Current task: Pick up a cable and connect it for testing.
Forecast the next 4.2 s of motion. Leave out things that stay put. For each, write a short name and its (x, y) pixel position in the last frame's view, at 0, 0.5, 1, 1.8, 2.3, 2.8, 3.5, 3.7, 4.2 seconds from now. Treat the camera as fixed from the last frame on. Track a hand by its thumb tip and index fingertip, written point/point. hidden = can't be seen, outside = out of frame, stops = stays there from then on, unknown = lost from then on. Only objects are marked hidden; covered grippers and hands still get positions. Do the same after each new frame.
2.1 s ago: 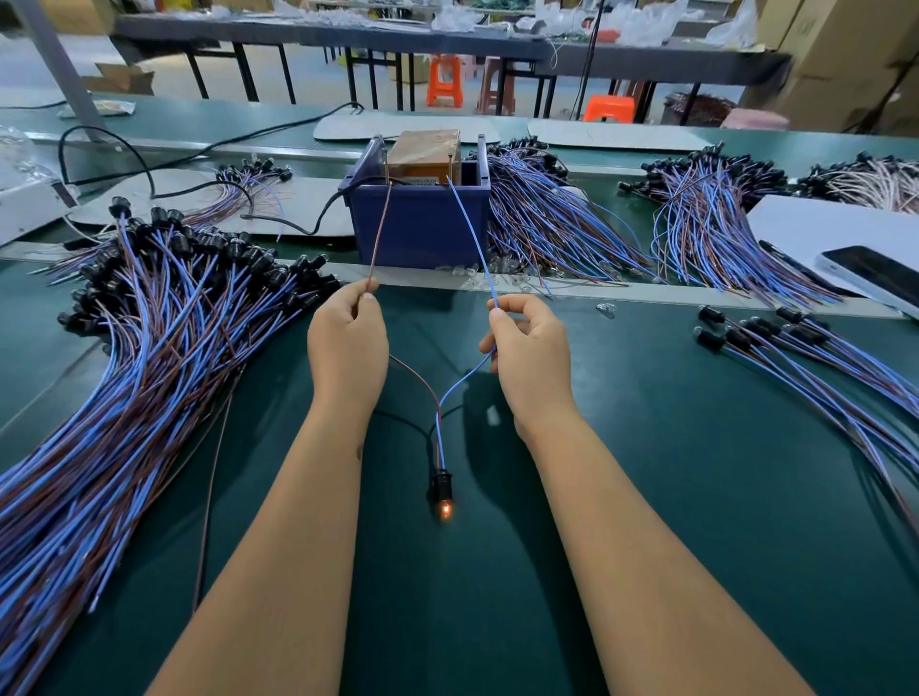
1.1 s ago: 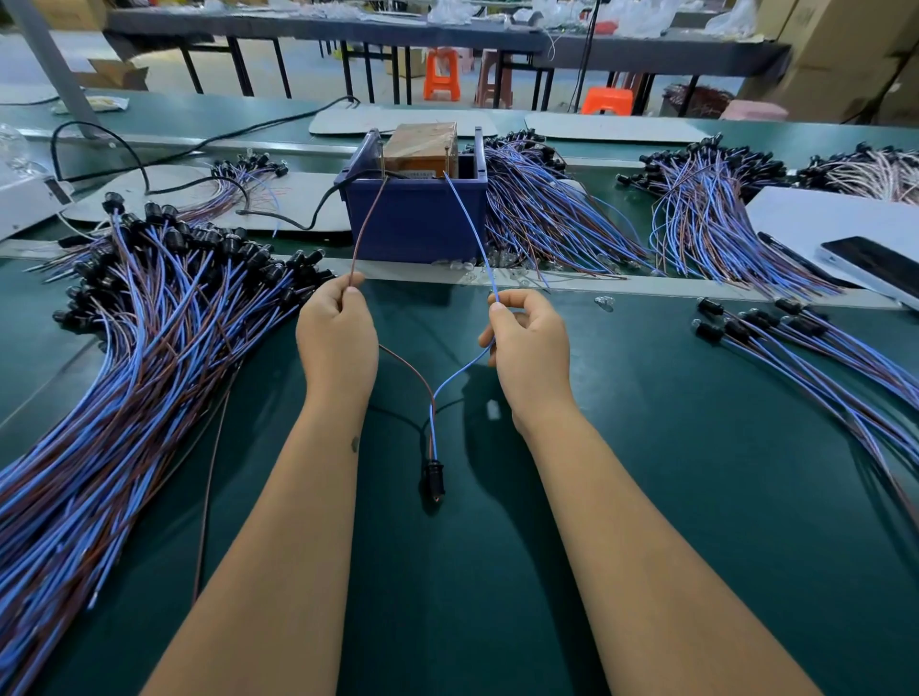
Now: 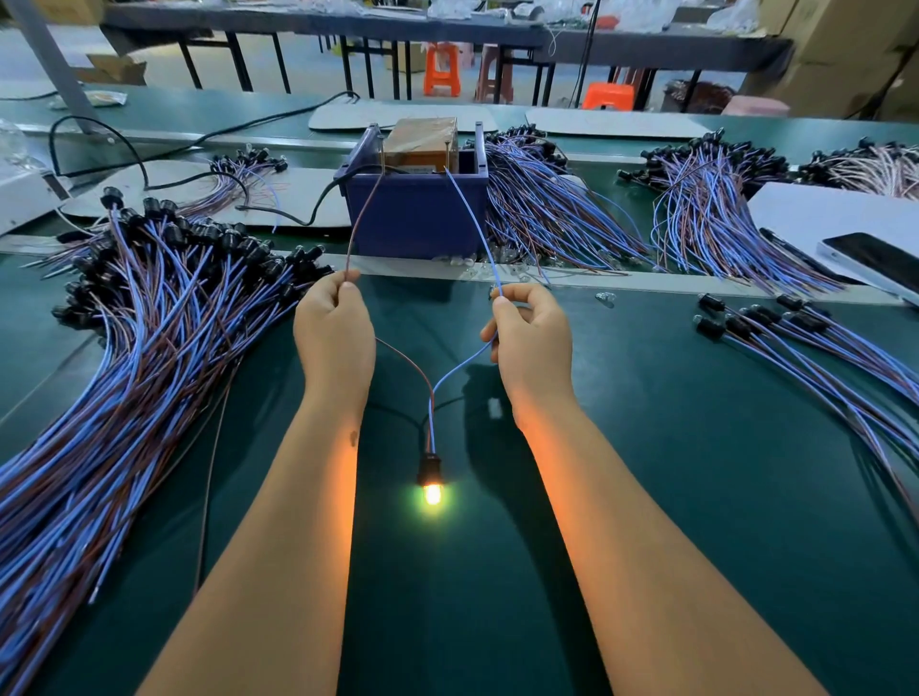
blue and brown bulb cable: (435, 387) (460, 355) (422, 335) (516, 332) (705, 404) outside hidden hidden hidden
left hand: (342, 294)/(363, 269) (448, 293)/(462, 292) (405, 273)/(397, 286) (494, 369)/(491, 372) (709, 459)/(722, 454) (814, 483)/(839, 474) (385, 334)/(400, 314) (345, 322)/(338, 283) (333, 318)/(317, 315)
right hand: (502, 299)/(491, 297) (453, 308)/(462, 310) (410, 340)/(412, 284) (526, 288)/(501, 299) (666, 313)/(646, 329) (803, 347)/(818, 317) (421, 336)/(420, 316) (433, 331)/(427, 320) (435, 327)/(424, 325)

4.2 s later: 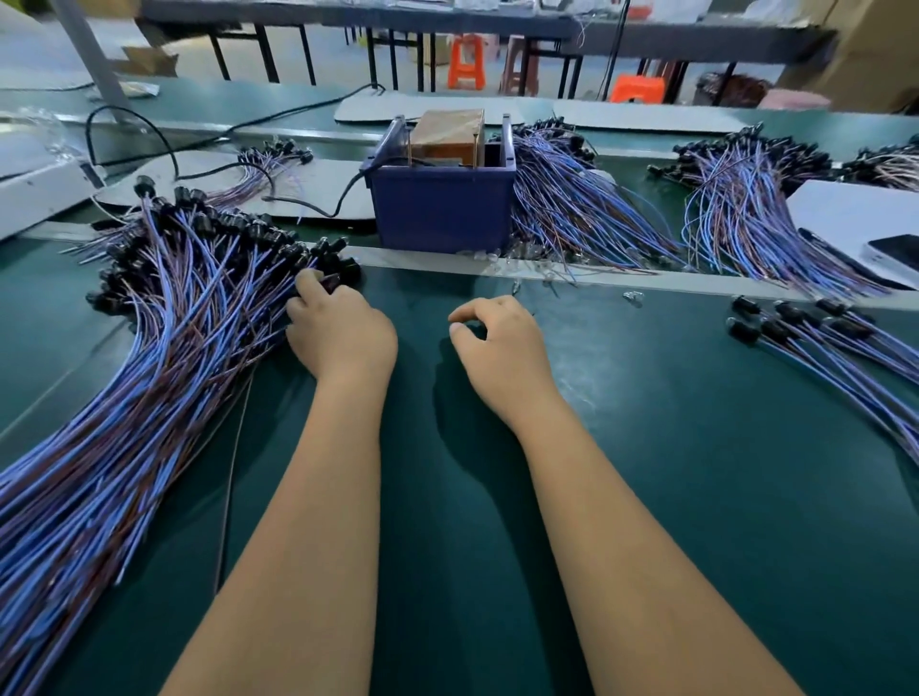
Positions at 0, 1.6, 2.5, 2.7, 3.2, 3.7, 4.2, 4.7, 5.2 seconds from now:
blue and brown bulb cable: (258, 359) (362, 349) (549, 344) (510, 352) (470, 339) (483, 342) (463, 352) (446, 371) (440, 368)
left hand: (355, 311)/(340, 307) (507, 290)/(514, 264) (462, 284)/(495, 314) (458, 288)/(482, 294) (468, 285)/(482, 276) (456, 290)/(481, 296) (439, 284)/(464, 288) (426, 285)/(448, 284) (407, 285)/(431, 281)
right hand: (457, 323)/(446, 320) (499, 269)/(451, 297) (561, 260)/(549, 276) (506, 274)/(500, 291) (458, 316)/(462, 316) (471, 309)/(470, 313) (495, 299)/(494, 308) (495, 295)/(491, 306) (489, 298)/(485, 309)

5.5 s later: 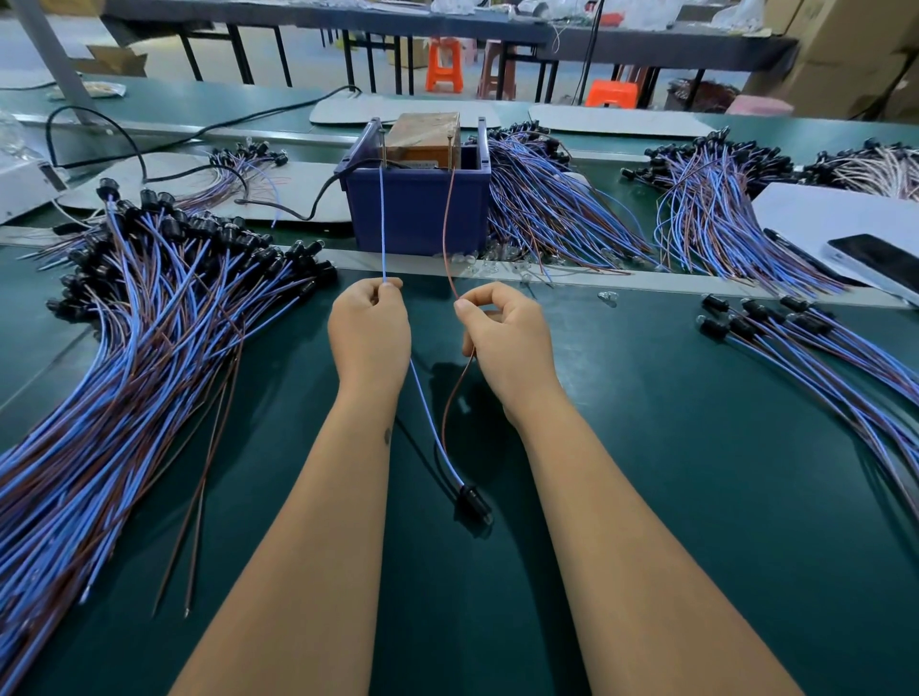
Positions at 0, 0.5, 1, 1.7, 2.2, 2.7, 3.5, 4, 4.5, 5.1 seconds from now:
blue and brown bulb cable: (414, 367) (409, 362) (407, 360) (456, 343) (437, 325) (494, 312) (881, 456) hidden hidden hidden
left hand: (379, 289)/(401, 282) (378, 292)/(402, 282) (377, 292)/(401, 280) (446, 276)/(471, 275) (425, 265)/(434, 265) (476, 320)/(469, 326) (881, 550)/(900, 467) (638, 340)/(677, 341) (370, 311)/(374, 307) (329, 323)/(341, 303)
right hand: (463, 301)/(457, 308) (462, 302)/(456, 309) (463, 299)/(455, 307) (458, 293)/(450, 294) (423, 333)/(426, 275) (555, 266)/(533, 262) (803, 326)/(802, 345) (668, 315)/(678, 266) (453, 327)/(448, 320) (456, 324)/(445, 328)

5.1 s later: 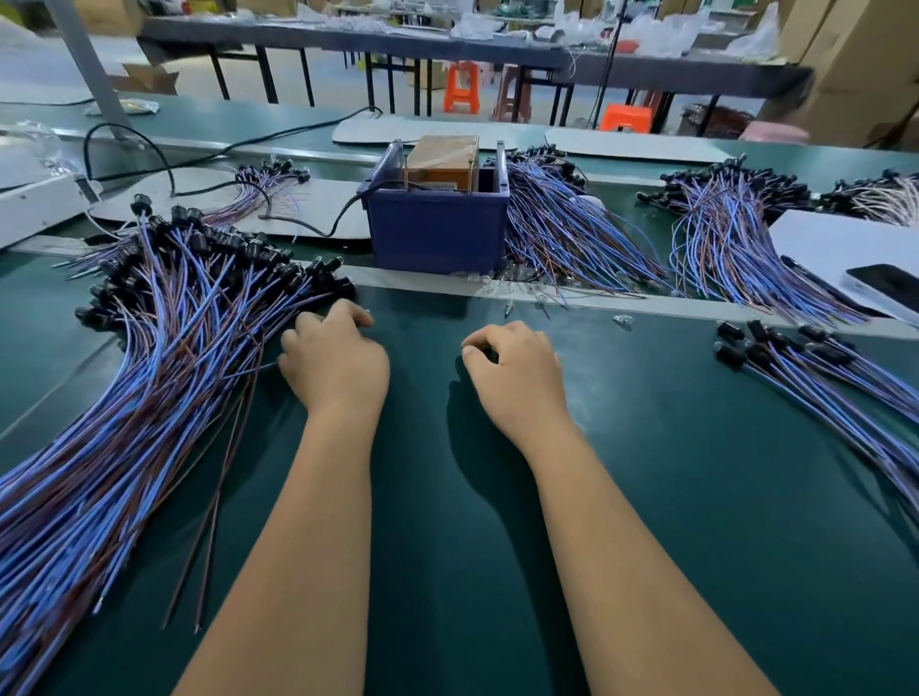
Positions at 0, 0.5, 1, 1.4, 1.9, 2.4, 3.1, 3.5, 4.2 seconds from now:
blue and brown bulb cable: (266, 367) (358, 321) (480, 300) (474, 319) (472, 348) (473, 360) (428, 408) (412, 389) (404, 371)
left hand: (345, 339)/(357, 319) (457, 303)/(464, 305) (506, 316)/(498, 363) (448, 294)/(471, 304) (477, 328)/(483, 334) (470, 327)/(476, 332) (413, 321)/(439, 307) (407, 308)/(430, 312) (383, 312)/(398, 311)
right hand: (471, 344)/(460, 347) (485, 307)/(453, 310) (514, 319)/(489, 312) (474, 333)/(476, 325) (483, 317)/(488, 325) (496, 319)/(491, 323) (520, 315)/(507, 306) (518, 315)/(507, 302) (522, 318)/(514, 308)

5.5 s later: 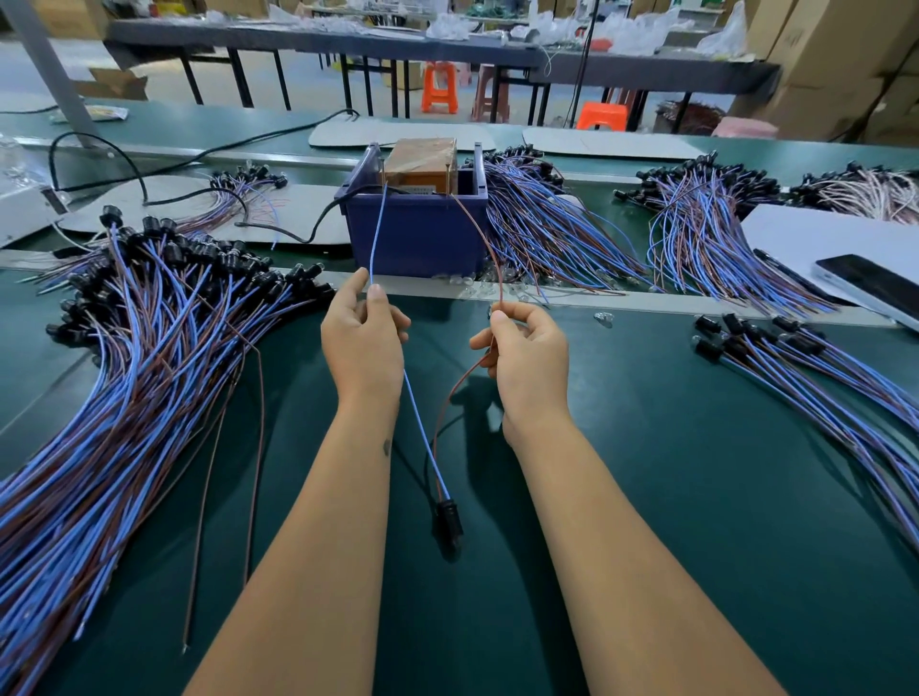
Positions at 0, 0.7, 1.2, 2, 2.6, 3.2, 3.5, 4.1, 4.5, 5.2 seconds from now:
blue and brown bulb cable: (406, 376) (396, 381) (395, 381) (463, 363) (437, 333) (513, 345) (622, 375) (875, 488) hidden hidden
left hand: (370, 288)/(361, 266) (351, 291)/(353, 274) (350, 293)/(357, 275) (455, 299)/(477, 320) (405, 297)/(407, 309) (482, 333)/(467, 336) (611, 386)/(621, 391) (878, 565)/outside (648, 392)/(682, 390) (361, 328)/(375, 319)
right hand: (498, 315)/(492, 307) (497, 315)/(491, 306) (492, 314)/(485, 305) (464, 315)/(470, 309) (419, 346)/(416, 303) (574, 311)/(544, 328) (619, 310)/(599, 331) (804, 370)/(800, 375) (624, 352)/(618, 330) (463, 352)/(449, 354)

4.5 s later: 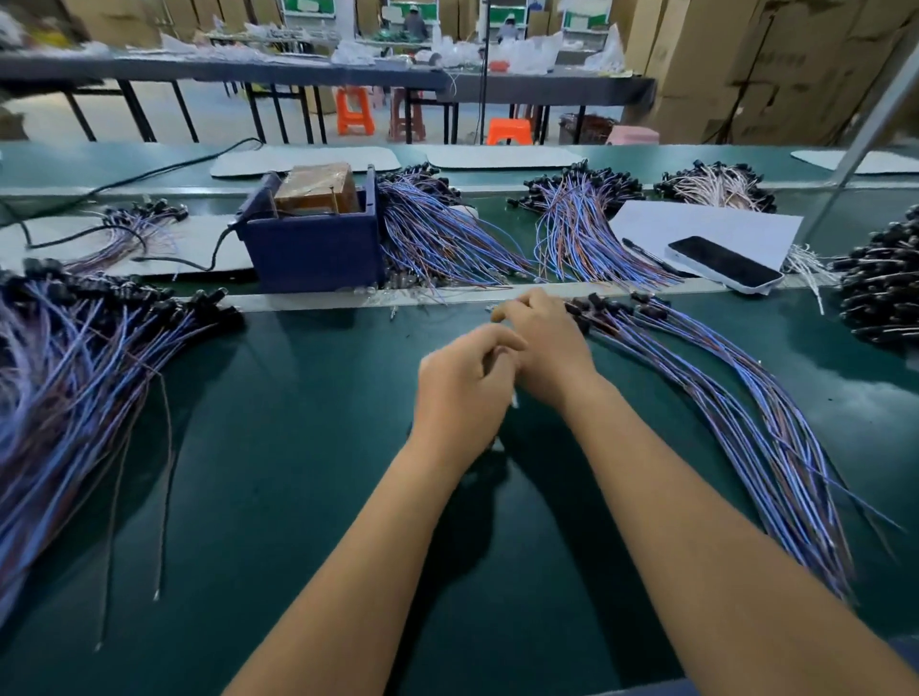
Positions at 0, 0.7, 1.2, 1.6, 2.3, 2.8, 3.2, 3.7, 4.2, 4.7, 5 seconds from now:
blue and brown bulb cable: hidden hidden (183, 448) (267, 341) (286, 376) (408, 320) (387, 350) (379, 350) (378, 358) (393, 404) (441, 393)
blue and brown bulb cable: hidden hidden hidden (107, 395) (124, 411) (210, 400) (214, 396) (216, 407) (188, 381) stops
blue and brown bulb cable: hidden hidden hidden (85, 373) (112, 388) (229, 386) (237, 381) (237, 391) (225, 369) stops
left hand: (503, 361)/(529, 356) (259, 342)/(274, 333) (249, 348)/(263, 347) (354, 340)/(371, 339) (385, 338)/(378, 355) (380, 353)/(383, 348) (355, 341)/(358, 345) (373, 340)/(382, 329) (366, 364)/(381, 371) (371, 329)/(383, 336) (411, 379)/(417, 360)
right hand: (499, 335)/(495, 317) (361, 352)/(349, 356) (358, 353)/(347, 359) (363, 354)/(343, 350) (373, 356)/(363, 362) (443, 301)/(430, 296) (409, 314)/(392, 308) (386, 324)/(369, 323) (386, 330)/(361, 336) (408, 318)/(403, 324) (475, 293)/(467, 297)

